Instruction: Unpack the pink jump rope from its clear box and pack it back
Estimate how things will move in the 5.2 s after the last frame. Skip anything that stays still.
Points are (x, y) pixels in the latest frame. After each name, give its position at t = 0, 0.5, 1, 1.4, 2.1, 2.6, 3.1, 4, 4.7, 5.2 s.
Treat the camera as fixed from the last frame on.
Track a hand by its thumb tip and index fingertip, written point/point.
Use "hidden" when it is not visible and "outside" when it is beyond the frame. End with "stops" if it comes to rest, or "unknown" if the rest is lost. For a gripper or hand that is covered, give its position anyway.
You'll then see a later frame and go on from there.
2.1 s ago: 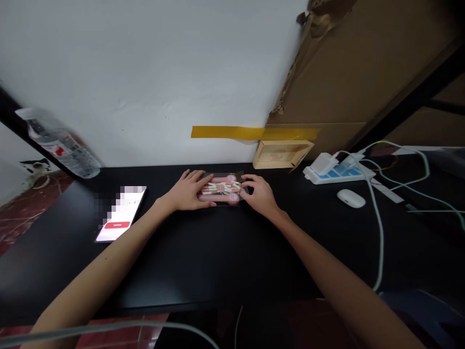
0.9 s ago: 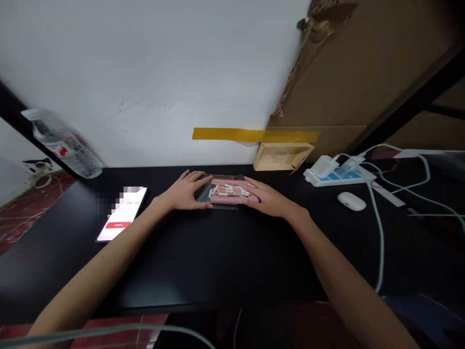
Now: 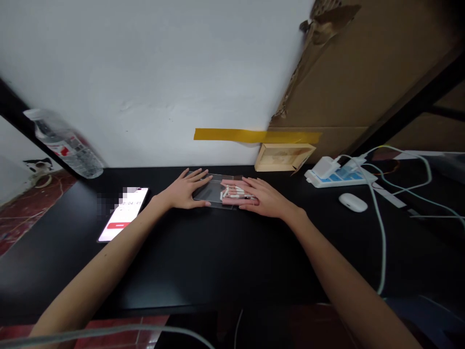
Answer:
pink beaded jump rope: (240, 193) (252, 192) (234, 203) (223, 203) (221, 201) (222, 204) (220, 206) stops
clear plastic box: (217, 191) (199, 177) (212, 172) stops
left hand: (209, 205)/(213, 176) (203, 185)/(201, 169) (217, 180)/(214, 167) (213, 209)/(216, 189) (208, 213)/(209, 190) (204, 204)/(204, 208) (214, 216)/(219, 192) (207, 220)/(205, 188) (204, 217)/(205, 191) (204, 212)/(205, 191)
right hand: (241, 206)/(233, 184) (251, 202)/(243, 181) (234, 213)/(223, 194) (225, 213)/(218, 191) (229, 216)/(227, 181) (240, 199)/(238, 187) (235, 201)/(228, 182) (229, 222)/(227, 184) (235, 222)/(230, 189) (237, 211)/(230, 189)

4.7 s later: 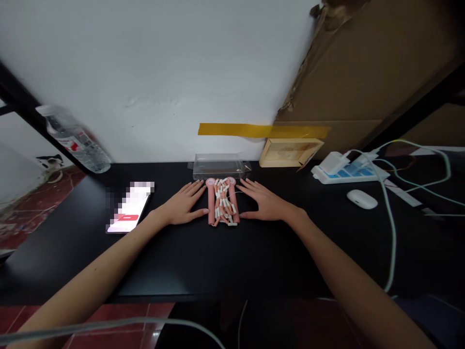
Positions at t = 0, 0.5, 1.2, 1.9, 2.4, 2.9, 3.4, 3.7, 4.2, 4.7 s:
pink beaded jump rope: (222, 202) (222, 202) (223, 202) (243, 203) (221, 184) (219, 186) (219, 189) (225, 198) (227, 199) (222, 197)
left hand: (208, 212)/(209, 186) (208, 206)/(209, 186) (220, 212)/(217, 187) (234, 212)/(231, 205) (216, 184)/(229, 195) (229, 191)/(233, 195) (223, 183)/(236, 183) (234, 198)/(239, 198) (234, 198)/(240, 197) (232, 193)/(237, 198)
right hand: (239, 217)/(234, 184) (241, 207)/(234, 185) (224, 200)/(221, 185) (240, 184)/(238, 179) (211, 164)/(214, 158) (221, 149)/(202, 155) (216, 161)/(203, 163) (232, 152)/(205, 164) (222, 155)/(204, 173) unknown

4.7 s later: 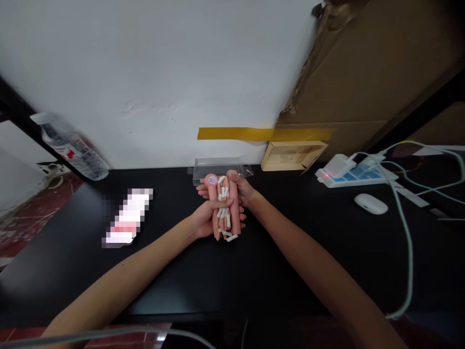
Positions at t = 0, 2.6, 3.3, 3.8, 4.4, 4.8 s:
pink beaded jump rope: (224, 205) (224, 204) (222, 194) (229, 205) stops
left hand: (234, 200)/(239, 206) (225, 205)/(242, 202) (234, 213)/(220, 194) (235, 223)/(233, 198) (226, 208)/(226, 189) (217, 200)/(222, 180)

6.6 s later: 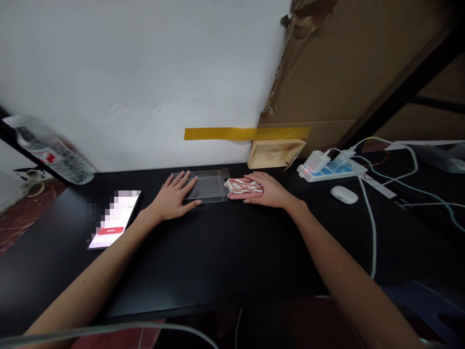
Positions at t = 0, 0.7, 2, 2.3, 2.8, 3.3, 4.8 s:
pink beaded jump rope: (244, 188) (240, 195) (229, 193) (232, 192) (219, 191) (217, 189) (214, 192)
clear plastic box: (201, 186) (198, 193) (210, 192) (209, 192) (208, 189) (204, 189) (209, 192)
left hand: (200, 201)/(199, 178) (193, 207)/(198, 183) (207, 207)/(207, 184) (206, 206)/(206, 183) (201, 204)/(202, 182) (199, 203)/(199, 181) (192, 195)/(192, 175)
right hand: (245, 201)/(242, 176) (242, 208)/(235, 184) (243, 175)/(235, 172) (247, 187)/(241, 172) (237, 187)/(234, 172) (236, 202)/(231, 177) (236, 203)/(231, 176)

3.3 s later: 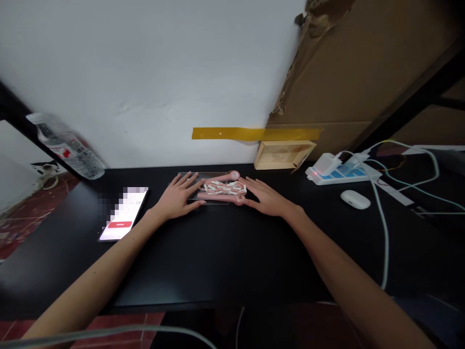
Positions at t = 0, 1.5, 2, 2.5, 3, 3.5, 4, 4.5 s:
pink beaded jump rope: (222, 189) (218, 191) (218, 194) (208, 192) stops
left hand: (203, 202)/(204, 180) (197, 193)/(197, 174) (204, 200)/(203, 180) (196, 195)/(195, 178) (197, 197)/(198, 179) (198, 197)/(198, 180) (195, 195)/(194, 178) (203, 203)/(200, 179)
right hand: (241, 202)/(236, 177) (241, 203)/(237, 176) (235, 206)/(229, 180) (245, 207)/(238, 187) (237, 206)/(239, 173) (239, 200)/(234, 178) (247, 188)/(239, 173) (234, 202)/(225, 189)

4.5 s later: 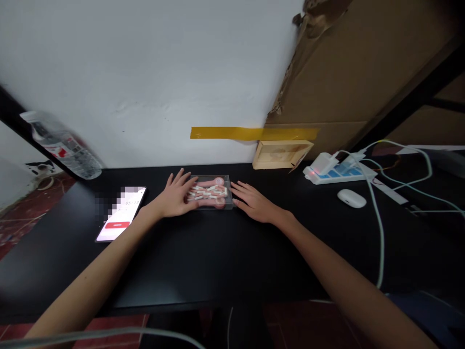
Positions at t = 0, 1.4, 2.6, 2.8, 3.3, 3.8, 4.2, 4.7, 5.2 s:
pink beaded jump rope: (206, 193) (211, 193) (217, 197) stops
clear plastic box: (207, 193) (205, 193) (217, 197) stops
left hand: (202, 203)/(199, 179) (223, 208)/(217, 178) (206, 206)/(207, 181) (202, 204)/(200, 180) (202, 199)/(201, 180) (196, 200)/(195, 185) stops
right hand: (233, 201)/(224, 188) (226, 205)/(228, 179) (227, 198)/(225, 178) (230, 192)/(225, 176) (228, 204)/(227, 177) (237, 198)/(232, 184) stops

